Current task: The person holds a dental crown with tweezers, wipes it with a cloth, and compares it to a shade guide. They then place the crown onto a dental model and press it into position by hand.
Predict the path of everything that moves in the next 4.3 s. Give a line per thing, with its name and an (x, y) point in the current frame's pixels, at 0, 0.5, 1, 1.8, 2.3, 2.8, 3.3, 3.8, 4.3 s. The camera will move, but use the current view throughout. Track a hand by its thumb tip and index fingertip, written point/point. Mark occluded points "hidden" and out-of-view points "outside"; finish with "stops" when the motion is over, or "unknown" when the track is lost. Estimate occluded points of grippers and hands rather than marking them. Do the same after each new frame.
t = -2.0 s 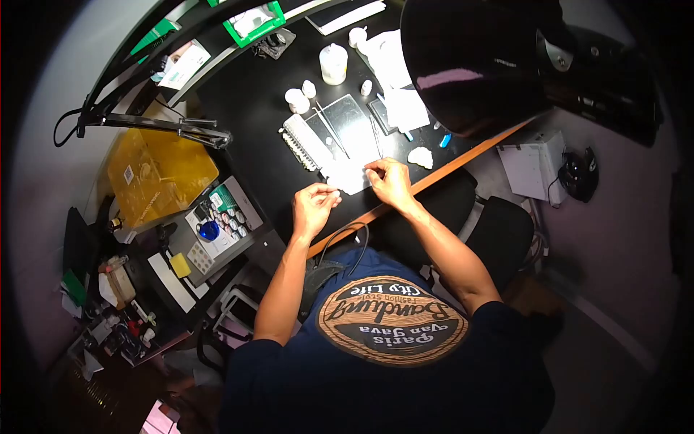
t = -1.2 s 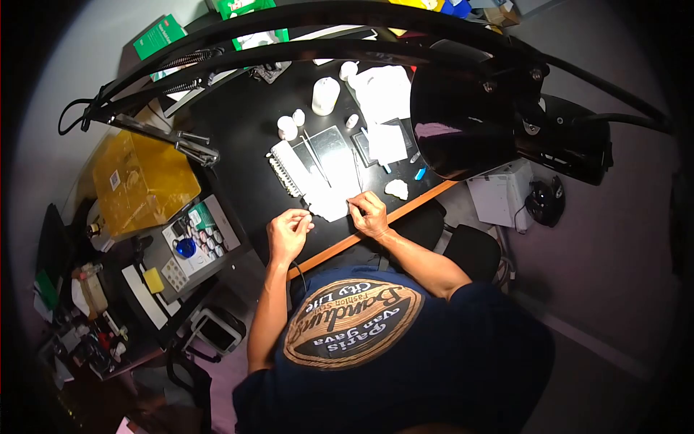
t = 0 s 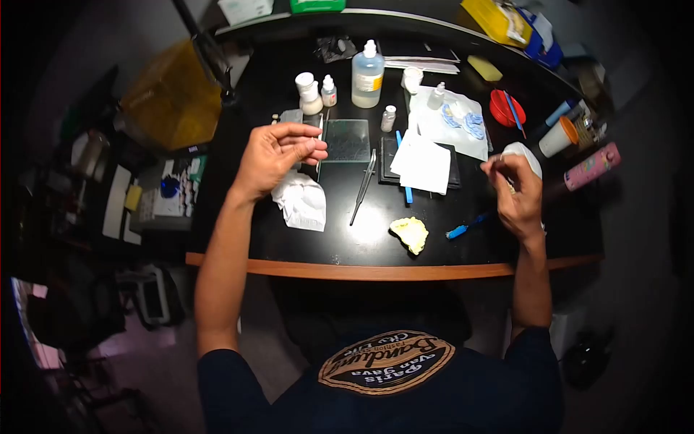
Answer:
small tooth-colored dental crown: hidden (348, 148) (351, 156) (341, 161) (334, 164) (336, 165) (334, 164) stops
flat silver metal tweezers: (505, 177) (427, 144) (408, 156) (397, 155) (387, 176) (384, 179) (385, 184) (389, 166) (391, 168)
left hand: (315, 143)/(319, 133) (337, 148)/(343, 145) (342, 156)/(350, 153) (334, 164)/(340, 158) (327, 162)/(333, 157) (330, 163)/(336, 159) (324, 166)/(332, 157) (330, 164)/(339, 140) (328, 163)/(335, 128)
right hand: (491, 169)/(493, 164) (412, 147)/(414, 137) (390, 161)/(396, 150) (384, 161)/(383, 156) (366, 180)/(375, 170) (365, 180)/(369, 169) (369, 181)/(371, 172) (375, 167)/(374, 162) (374, 170)/(375, 162)

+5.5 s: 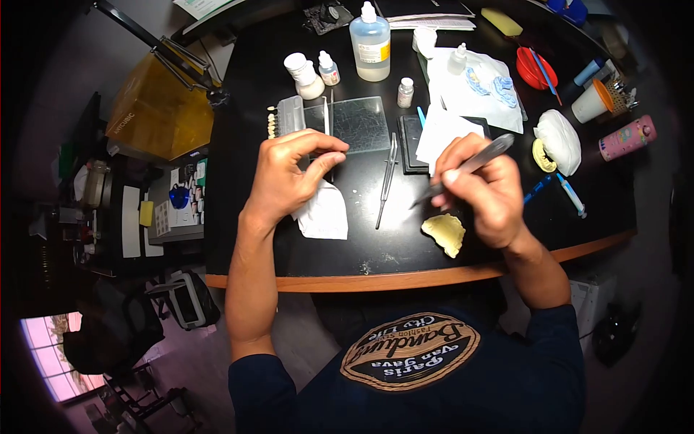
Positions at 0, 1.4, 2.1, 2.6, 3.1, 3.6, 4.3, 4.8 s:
flat silver metal tweezers: (464, 170) hidden (523, 194) stops
crumpled white wiping cloth: (322, 213) (322, 213) (322, 213) (332, 235) (334, 241) stops
tooth shade tab with thin handle: hidden hidden hidden hidden hidden (278, 172) (253, 155) (363, 150)
left hand: (338, 156)/(342, 148) (235, 126)/(232, 123) (222, 129)/(220, 125) (229, 129)/(227, 126) (260, 162)/(257, 160) (268, 168)/(263, 168) (238, 155)/(231, 159) (339, 147)/(331, 149)
right hand: (449, 172)/(444, 174) (492, 179)/(490, 158) (304, 141)/(287, 135) (316, 216)/(304, 203) (306, 172)/(298, 163) (311, 170)/(306, 165) (311, 170)/(307, 166) (370, 152)/(367, 139)

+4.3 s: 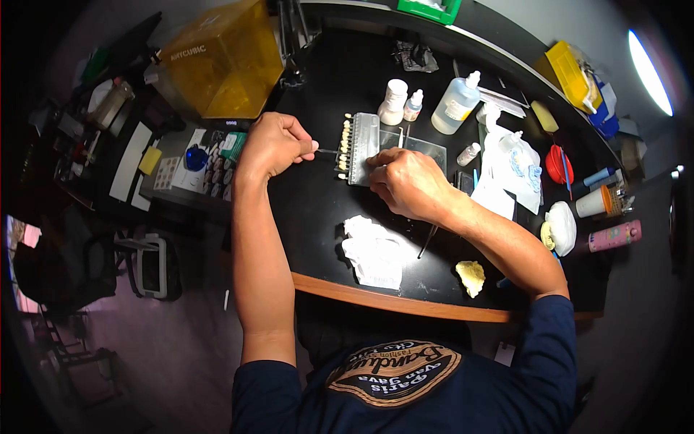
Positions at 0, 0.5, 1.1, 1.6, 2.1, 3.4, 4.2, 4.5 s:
small tooth-colored dental crown: hidden hidden (473, 171) (480, 188) (485, 193) (493, 206) stops
tooth shade tab with thin handle: (329, 151) (449, 191) (553, 184) (496, 207) (501, 209) (504, 219) stops
left hand: (313, 144)/(306, 144) (433, 180)/(427, 179) (473, 170)/(471, 165) (482, 196)/(482, 183) (487, 199)/(488, 187) (493, 210)/(499, 200) stops
right hand: (381, 188)/(377, 182) (457, 194)/(452, 183) (553, 188)/(554, 173) (497, 218)/(492, 202) (503, 217)/(501, 196) (509, 223)/(504, 211) stops

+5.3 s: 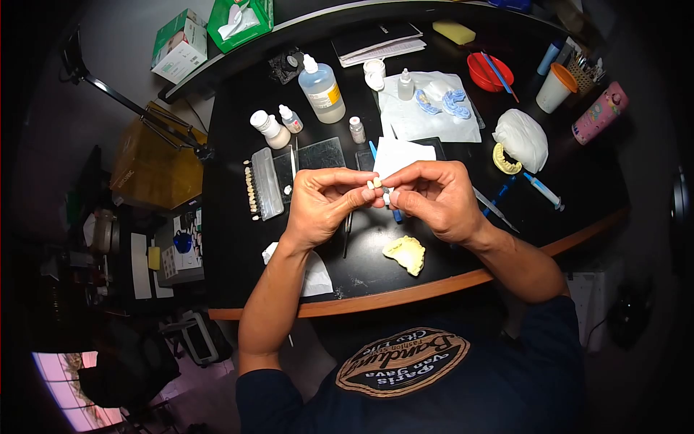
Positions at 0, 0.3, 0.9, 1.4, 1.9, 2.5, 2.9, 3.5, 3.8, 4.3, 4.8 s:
small tooth-colored dental crown: (371, 184) (370, 185) (366, 181) (366, 183) (347, 162) (318, 194) (346, 349) (348, 352) (349, 349) stops
tooth shade tab with thin handle: (385, 192) (385, 193) (385, 193) (386, 195) (400, 175) (393, 172) (372, 353) (359, 346) (359, 344) (362, 342) (369, 338)
left hand: (370, 190)/(376, 177) (370, 190)/(377, 178) (362, 187)/(370, 180) (363, 189)/(370, 181) (347, 168)/(350, 155) (317, 201)/(318, 186) (346, 350)/(346, 343) (347, 355)/(349, 346) (349, 352)/(350, 343) stops
right hand: (393, 196)/(382, 186) (393, 197)/(382, 187) (395, 197)/(384, 187) (394, 197)/(381, 189) (401, 176)/(392, 166) (398, 177)/(389, 168) (380, 346)/(367, 347) (362, 344)/(356, 345) (363, 342)/(357, 342) (365, 340)/(360, 340) (377, 336)/(366, 338)

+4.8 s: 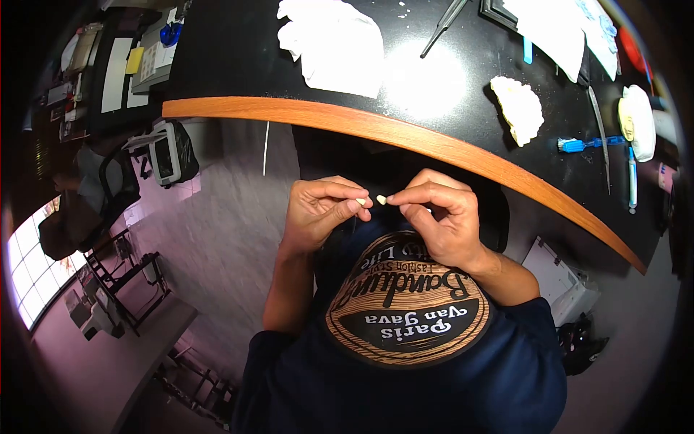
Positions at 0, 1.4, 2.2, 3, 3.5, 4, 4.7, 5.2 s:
small tooth-colored dental crown: (361, 201) (374, 204) (375, 203) (394, 202) (395, 204) (397, 204) (398, 202) (401, 217)
tooth shade tab with thin handle: (396, 202) (402, 206) (405, 208) (421, 230) (421, 230) (423, 230) (432, 224) (428, 220)
left hand: (356, 204)/(365, 194) (370, 205)/(379, 195) (373, 207)/(378, 196) (393, 209)/(393, 198) (395, 209)/(393, 198) (399, 209)/(397, 199) (396, 204)/(402, 194) (394, 217)/(406, 209)
right hand: (407, 205)/(393, 201) (412, 206)/(403, 201) (416, 208)/(409, 203) (431, 228)/(412, 209) (431, 228)/(410, 209) (433, 227)/(412, 208) (441, 219)/(426, 199) (436, 215)/(425, 204)

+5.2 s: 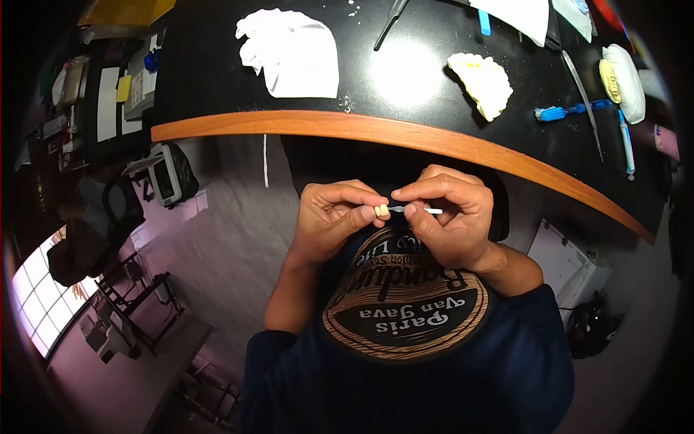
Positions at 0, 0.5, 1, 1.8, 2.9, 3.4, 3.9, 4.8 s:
small tooth-colored dental crown: (377, 210) (375, 212) (363, 195) (281, 214) hidden hidden hidden hidden
tooth shade tab with thin handle: (403, 209) (398, 209) (376, 197) (289, 236) (79, 152) hidden hidden hidden
left hand: (370, 211)/(382, 201) (367, 212)/(377, 204) (355, 195)/(364, 187) (281, 221)/(278, 207) (74, 158)/(74, 155) (89, 123)/(89, 128) (87, 117)/(86, 121) (95, 141)/(92, 143)
right hand: (412, 204)/(397, 194) (404, 205)/(390, 195) (382, 192)/(369, 188) (294, 238)/(273, 224) (249, 95)/(247, 65) (255, 101)/(258, 60) (250, 107)/(256, 61) (235, 105)/(230, 70)

